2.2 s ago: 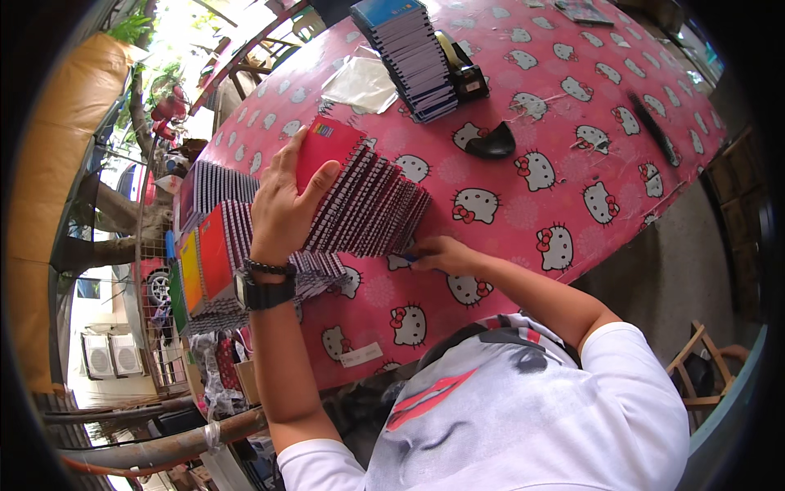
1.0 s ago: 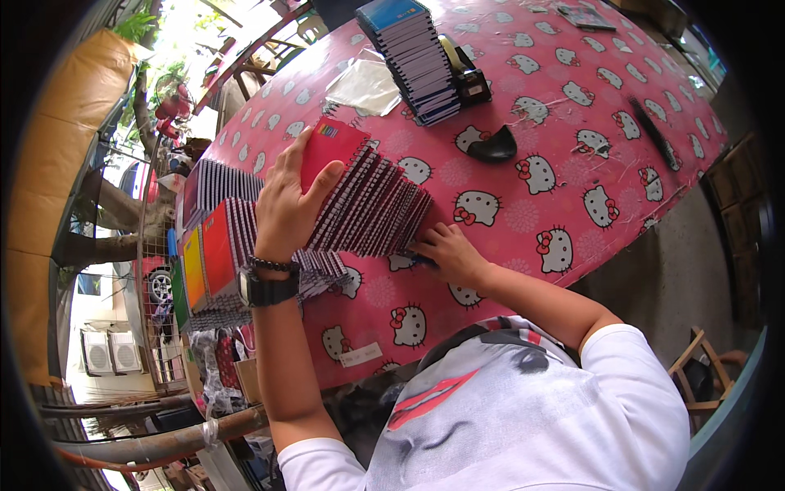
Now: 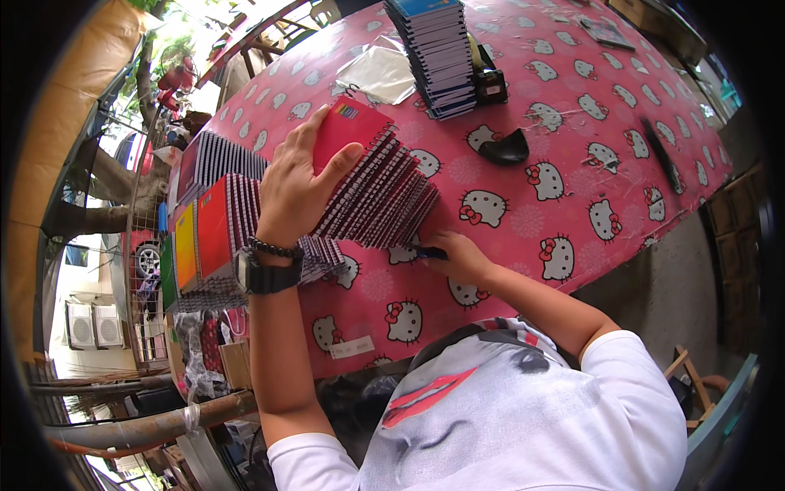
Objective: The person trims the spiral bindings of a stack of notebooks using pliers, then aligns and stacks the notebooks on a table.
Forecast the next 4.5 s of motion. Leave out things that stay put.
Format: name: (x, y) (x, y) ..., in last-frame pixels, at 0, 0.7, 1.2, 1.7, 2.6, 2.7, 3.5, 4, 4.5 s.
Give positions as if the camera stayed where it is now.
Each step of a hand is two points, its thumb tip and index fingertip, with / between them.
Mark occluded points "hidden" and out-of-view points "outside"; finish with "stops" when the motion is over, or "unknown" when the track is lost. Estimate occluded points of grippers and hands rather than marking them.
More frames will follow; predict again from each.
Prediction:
blue-handled pliers: (427, 252) (422, 254) (424, 254) (439, 260) (421, 254) (421, 254) (421, 258) (438, 249) (537, 217)
right hand: (428, 267)/(420, 246) (423, 265)/(417, 244) (429, 260)/(417, 239) (426, 261)/(420, 255) (429, 265)/(420, 244) (428, 265)/(420, 245) (426, 267)/(422, 248) (440, 259)/(437, 240) (471, 212)/(466, 206)

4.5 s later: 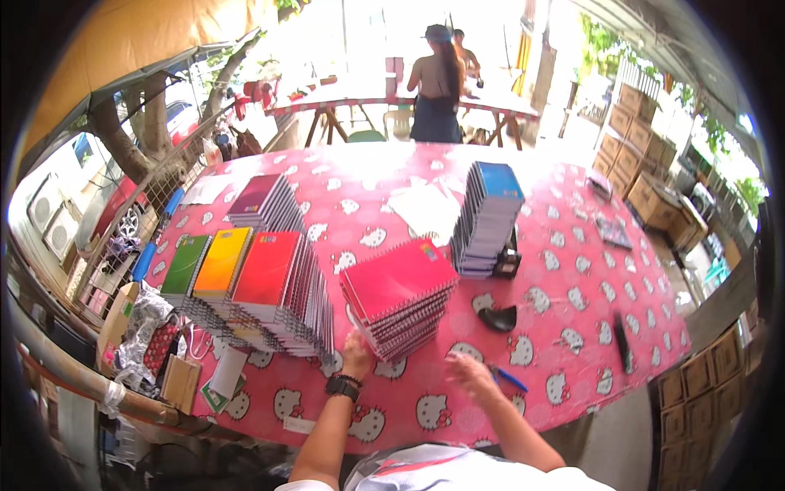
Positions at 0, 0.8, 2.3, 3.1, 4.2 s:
blue-handled pliers: (507, 377) hidden (499, 377) (435, 349) (434, 356)
stack of pink spiral notebooks: (399, 297) (407, 303) (417, 303) stops
left hand: (366, 343)/(361, 325) (399, 375)/(387, 357) (394, 342)/(367, 314) (400, 340)/(384, 331) (387, 340)/(381, 331)
right hand: (457, 358)/(452, 352) (420, 293)/(410, 293) (491, 391)/(506, 369) (439, 365)/(445, 327) (435, 373)/(441, 342)

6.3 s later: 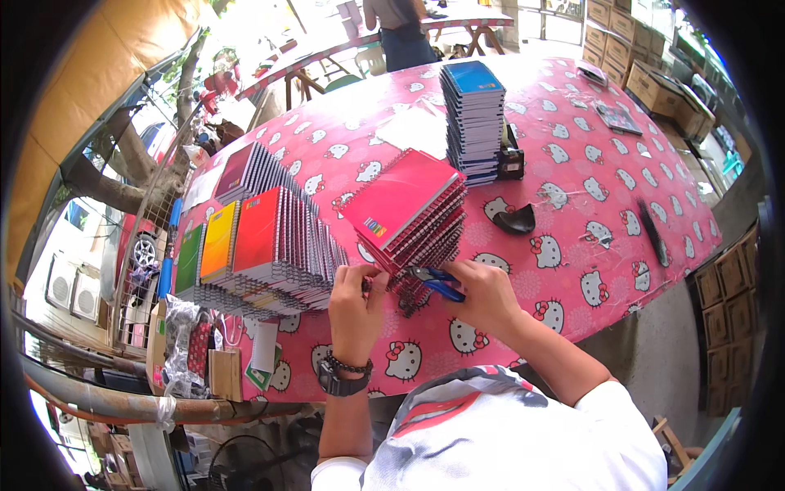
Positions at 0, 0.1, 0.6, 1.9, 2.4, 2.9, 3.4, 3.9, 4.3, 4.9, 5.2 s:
blue-handled pliers: (437, 281) (437, 282) (435, 287) (438, 283) (432, 288) (443, 288) (444, 289) (444, 292) (446, 291) (446, 292) (457, 290)
bunch of black spiral wire offcuts: (365, 285) (364, 286) (380, 291) (386, 290) (374, 293) (390, 295) (391, 299) (399, 295) (393, 296) (399, 295) (400, 295)
left hand: (387, 275)/(374, 273) (382, 276)/(371, 274) (394, 285)/(384, 278) (401, 283)/(388, 276) (388, 282)/(386, 283) (408, 292)/(400, 287) stops
right hand: (450, 299)/(443, 269) (451, 299)/(445, 267) (449, 300)/(445, 267) (450, 296)/(444, 267) (445, 302)/(440, 271) (454, 297)/(450, 270) (455, 302)/(453, 273) (452, 304)/(448, 278) (454, 298)/(448, 273) (455, 300)/(448, 273) (460, 301)/(456, 280)

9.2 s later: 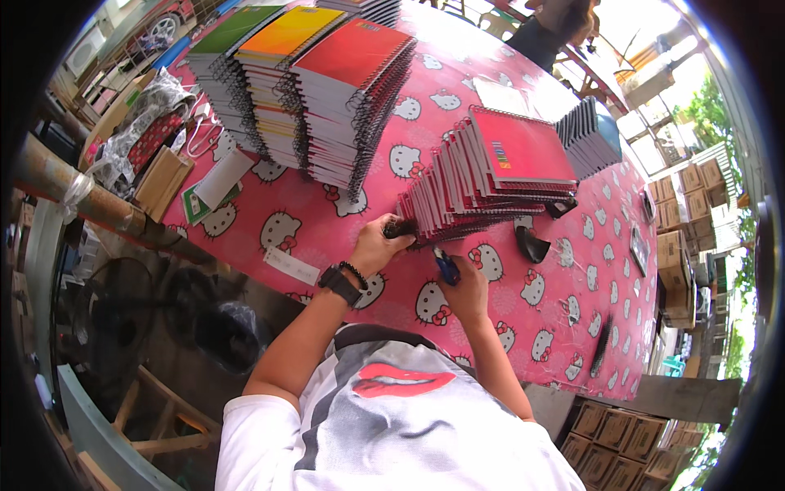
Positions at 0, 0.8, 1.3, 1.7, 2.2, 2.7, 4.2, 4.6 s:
blue-handled pliers: (446, 265) (465, 276) (436, 272) (434, 269) (439, 269) (437, 267) (429, 264) (431, 265)
left hand: (412, 237)/(406, 228) (200, 338)/(198, 343) (405, 260)/(401, 239) (409, 253)/(406, 241) (411, 252)/(408, 241) (408, 250)/(404, 239) (404, 248)/(400, 237) (399, 245)/(396, 236)
right hand: (439, 278)/(449, 258) (452, 282)/(463, 265) (433, 284)/(446, 262) (429, 283)/(439, 268) (435, 283)/(445, 266) (432, 280)/(443, 266) (429, 280)/(441, 259) (430, 280)/(438, 265)

